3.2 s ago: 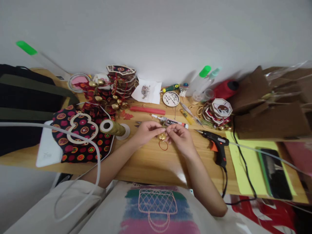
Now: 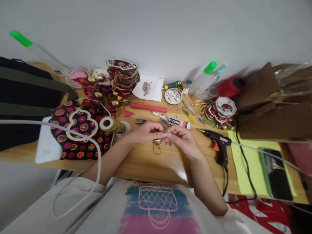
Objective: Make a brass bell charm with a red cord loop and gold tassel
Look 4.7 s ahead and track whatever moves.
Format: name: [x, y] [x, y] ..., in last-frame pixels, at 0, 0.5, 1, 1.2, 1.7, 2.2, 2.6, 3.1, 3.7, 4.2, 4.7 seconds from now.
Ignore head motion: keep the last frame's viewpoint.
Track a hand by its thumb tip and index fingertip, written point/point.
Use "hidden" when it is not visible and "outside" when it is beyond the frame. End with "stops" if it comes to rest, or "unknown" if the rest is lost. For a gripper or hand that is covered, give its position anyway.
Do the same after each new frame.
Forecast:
brass bell with red cord loop and gold tassel: [157, 141] [155, 139] [153, 137] [153, 138] [160, 133] [164, 134] [164, 135] [164, 136] [163, 139] [161, 139] [160, 138]
left hand: [170, 136]/[162, 139] [169, 131]/[162, 138] [168, 126]/[161, 136] [167, 124]/[160, 135] [164, 129]/[165, 132] [168, 141]/[167, 134] [168, 145]/[166, 135] [168, 145]/[165, 136] [168, 138]/[164, 137] [168, 135]/[161, 136] [168, 134]/[162, 136]

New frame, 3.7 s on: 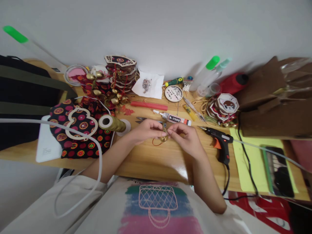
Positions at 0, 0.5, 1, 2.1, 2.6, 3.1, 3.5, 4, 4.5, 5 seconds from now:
brass bell with red cord loop and gold tassel: [163, 137] [162, 137] [160, 136] [165, 136] [167, 139] [167, 138] [165, 138] [164, 139] [166, 138] [170, 131]
left hand: [169, 136]/[165, 135] [169, 133]/[162, 134] [168, 132]/[163, 134] [166, 130]/[160, 134] [170, 133]/[164, 136] [170, 136]/[164, 139] [168, 135]/[163, 138] [168, 137]/[163, 138] [168, 137]/[164, 138] [172, 135]/[167, 137]
right hand: [168, 131]/[169, 134] [168, 131]/[168, 134] [168, 131]/[168, 134] [167, 131]/[168, 133] [166, 134]/[167, 136] [170, 136]/[168, 138] [170, 136]/[167, 138] [169, 137]/[166, 138] [170, 136]/[168, 137] [174, 136]/[170, 136]

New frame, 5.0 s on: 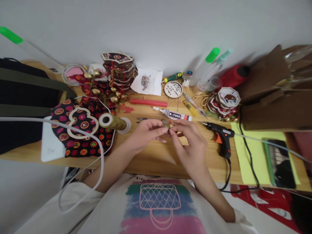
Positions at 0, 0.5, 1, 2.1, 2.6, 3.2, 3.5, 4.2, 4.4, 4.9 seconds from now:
brass bell with red cord loop and gold tassel: [170, 127] [179, 123] [186, 122] [224, 140] [248, 150] hidden [194, 128] [175, 129] [174, 130] [172, 131]
left hand: [173, 131]/[168, 133] [176, 130]/[172, 130] [178, 131]/[176, 130] [208, 159]/[220, 163] unknown
right hand: [174, 131]/[171, 132] [180, 132]/[176, 131] [186, 133]/[182, 131] [198, 151]/[215, 157] unknown

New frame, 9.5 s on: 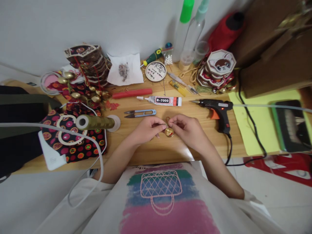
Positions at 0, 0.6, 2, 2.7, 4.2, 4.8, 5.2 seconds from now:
brass bell with red cord loop and gold tassel: [169, 131] [169, 132] [170, 133] [170, 133] [176, 134] [176, 131] [177, 130]
left hand: [167, 127]/[168, 129] [168, 129]/[168, 129] [168, 128]/[168, 129] [169, 129]/[169, 130] [175, 133]/[174, 134] stops
right hand: [171, 124]/[169, 126] [170, 125]/[169, 126] [171, 127]/[170, 128] [173, 129]/[171, 129] [180, 134]/[175, 135] stops

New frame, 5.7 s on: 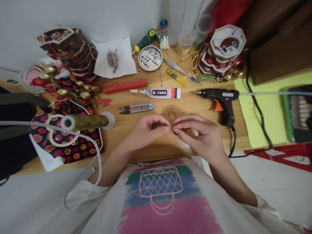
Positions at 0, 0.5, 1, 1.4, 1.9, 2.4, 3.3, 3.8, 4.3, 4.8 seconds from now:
brass bell with red cord loop and gold tassel: [175, 127] [172, 125] [172, 126] [171, 126] [171, 130] [171, 133] [174, 127] [177, 127] [176, 130] [173, 128]
left hand: [171, 129]/[170, 129] [166, 130]/[167, 133] [166, 127]/[167, 130] [167, 127]/[168, 131] [166, 127]/[168, 132] [168, 129]/[169, 135] [173, 133]/[176, 131] [173, 136]/[179, 132] [176, 132]/[176, 139] [170, 131]/[170, 141]
right hand: [178, 129]/[174, 131] [172, 129]/[170, 131] [172, 129]/[169, 130] [172, 130]/[168, 129] [171, 125]/[170, 126] [170, 126]/[169, 127] [176, 137]/[170, 135] [178, 137]/[173, 134] [179, 140]/[173, 137] [175, 137]/[172, 137]

